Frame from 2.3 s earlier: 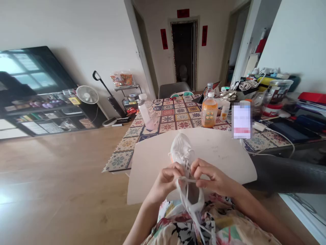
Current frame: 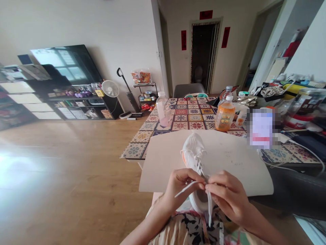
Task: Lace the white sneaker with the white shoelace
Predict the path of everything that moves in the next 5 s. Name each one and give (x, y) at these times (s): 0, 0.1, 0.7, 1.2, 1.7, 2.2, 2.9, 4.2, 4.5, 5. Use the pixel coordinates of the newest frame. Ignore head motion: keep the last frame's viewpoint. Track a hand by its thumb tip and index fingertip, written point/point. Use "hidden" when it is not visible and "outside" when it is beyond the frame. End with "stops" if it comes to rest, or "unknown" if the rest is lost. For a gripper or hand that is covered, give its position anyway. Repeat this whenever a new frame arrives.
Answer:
white shoelace: (204, 182) (203, 179) (200, 175) (200, 175) (200, 174) (199, 167) (199, 172) (200, 170) (201, 172) (201, 174)
left hand: (206, 185)/(201, 188) (197, 174)/(192, 179) (177, 163)/(173, 167) (187, 178)/(182, 184) (186, 178)/(183, 185) (188, 179)/(191, 185) (201, 178)/(200, 180) (204, 177)/(202, 174) (203, 175)/(200, 175) (201, 172)/(196, 176)
right hand: (215, 194)/(205, 193) (222, 186)/(217, 189) (231, 174)/(234, 181) (210, 179)/(212, 182) (221, 188)/(222, 189) (203, 172)/(200, 175) (200, 172)/(201, 175) (203, 173)/(199, 174) (200, 178)/(200, 180) (206, 180)/(205, 184)

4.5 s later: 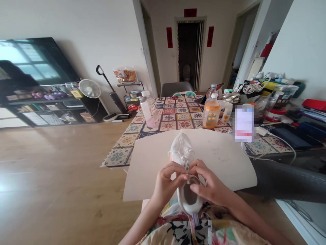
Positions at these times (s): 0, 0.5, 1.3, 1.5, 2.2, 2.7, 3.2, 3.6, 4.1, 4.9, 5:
white shoelace: (188, 174) (188, 177) (188, 177) (190, 180) (188, 184) (190, 181) (189, 176) (196, 181) (192, 185) (190, 181) (190, 179)
left hand: (190, 178)/(188, 177) (188, 174)/(184, 178) (184, 173)/(180, 170) (190, 189)/(186, 181) (185, 187)/(184, 188) (162, 189)/(161, 190) (122, 195)/(132, 204) (191, 205)/(195, 185) (196, 192)/(191, 193) (189, 184)/(189, 188) (188, 182)/(186, 186)
right hand: (188, 181)/(188, 182) (194, 182)/(192, 187) (192, 184)/(195, 187) (191, 191)/(198, 196) (194, 184)/(189, 186) (208, 191)/(210, 192) (228, 153)/(227, 156) (204, 179)/(200, 180) (199, 191)/(192, 194) (196, 188)/(192, 188) (197, 188)/(189, 187)

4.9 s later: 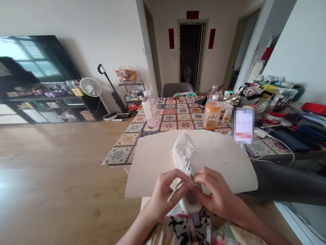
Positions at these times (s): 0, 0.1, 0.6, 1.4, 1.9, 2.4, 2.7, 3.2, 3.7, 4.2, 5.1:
white shoelace: (191, 180) (190, 178) (191, 169) (189, 175) (190, 173) (190, 173) (190, 172) (190, 170) (191, 173) (190, 175) (190, 178)
left hand: (189, 183)/(189, 188) (188, 182)/(187, 185) (166, 158)/(163, 163) (176, 173)/(173, 178) (175, 176)/(174, 180) (191, 179)/(189, 170) (191, 174)/(188, 176) (190, 173)/(187, 175) (190, 173)/(188, 177) (186, 167)/(181, 174) (189, 186)/(189, 179)
right hand: (197, 187)/(192, 187) (197, 187)/(189, 186) (227, 160)/(224, 172) (198, 175)/(203, 180) (209, 176)/(207, 180) (191, 173)/(192, 174) (190, 178)/(192, 178) (192, 175)/(188, 171) (190, 180)/(190, 179) (197, 189)/(198, 193) (194, 182)/(187, 176)

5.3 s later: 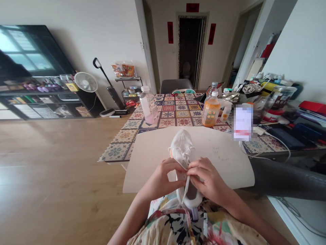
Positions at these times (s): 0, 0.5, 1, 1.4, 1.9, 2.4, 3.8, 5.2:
white shoelace: (187, 175) (191, 179) (189, 180) (189, 177) (188, 172) (186, 174) (190, 181) (190, 171)
left hand: (187, 183)/(186, 177) (181, 181)/(186, 177) (182, 181)/(187, 179) (184, 178)/(180, 183) (126, 186)/(139, 187) (156, 216)/(149, 229) (194, 186)/(190, 188) (173, 162)/(171, 167)
right hand: (190, 174)/(186, 177) (197, 178)/(194, 175) (195, 176)/(193, 177) (193, 175)/(194, 179) (241, 156)/(235, 166) (210, 157)/(210, 163) (193, 188)/(189, 188) (213, 176)/(212, 182)

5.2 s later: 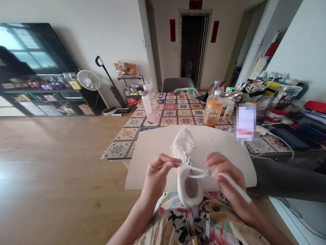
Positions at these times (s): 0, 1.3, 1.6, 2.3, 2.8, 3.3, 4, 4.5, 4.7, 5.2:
white shoelace: (193, 170) (189, 172) (191, 170) (192, 169) (191, 168) (191, 168) (189, 173) (190, 174) (192, 177) (192, 180)
left hand: (175, 161)/(173, 165) (174, 177)/(173, 182) (183, 175)/(182, 179) (192, 170)/(190, 170) (189, 170)/(191, 169) (190, 170)/(190, 170) (182, 161)/(179, 158) (184, 165)/(180, 163) (191, 180)/(187, 174) (186, 178)/(189, 177)
right hand: (216, 175)/(214, 181) (214, 179)/(213, 178) (202, 172)/(198, 173) (191, 173)/(192, 173) (193, 171)/(189, 167) (194, 171)/(191, 170) (194, 186)/(198, 190) (194, 175)/(196, 175) (200, 199)/(204, 207) (195, 176)/(191, 176)

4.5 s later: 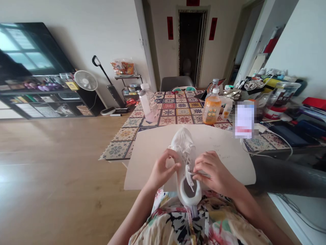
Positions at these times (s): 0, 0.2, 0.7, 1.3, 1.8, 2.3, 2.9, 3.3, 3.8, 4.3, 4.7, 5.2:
white shoelace: (188, 174) (190, 176) (190, 179) (190, 178) (191, 176) (189, 170) (189, 178) (191, 175) (190, 174) (190, 163) (188, 169) (188, 169)
left hand: (182, 164)/(179, 162) (189, 179)/(186, 173) (184, 178)/(188, 176) (185, 178)/(185, 177) (179, 185)/(175, 186) (135, 190)/(144, 197) (192, 183)/(189, 184) (195, 189)/(198, 193) (187, 179)/(187, 182) (158, 146)/(154, 155) (159, 146)/(154, 152) (181, 172)/(177, 174)
right hand: (193, 174)/(195, 174) (198, 199)/(202, 206) (193, 175)/(189, 175) (196, 177)/(197, 180) (222, 176)/(220, 180) (241, 145)/(239, 148) (193, 186)/(189, 188) (192, 174)/(202, 166) (191, 190)/(189, 185) (229, 156)/(229, 166) (233, 176)/(235, 174) (197, 171)/(200, 173)

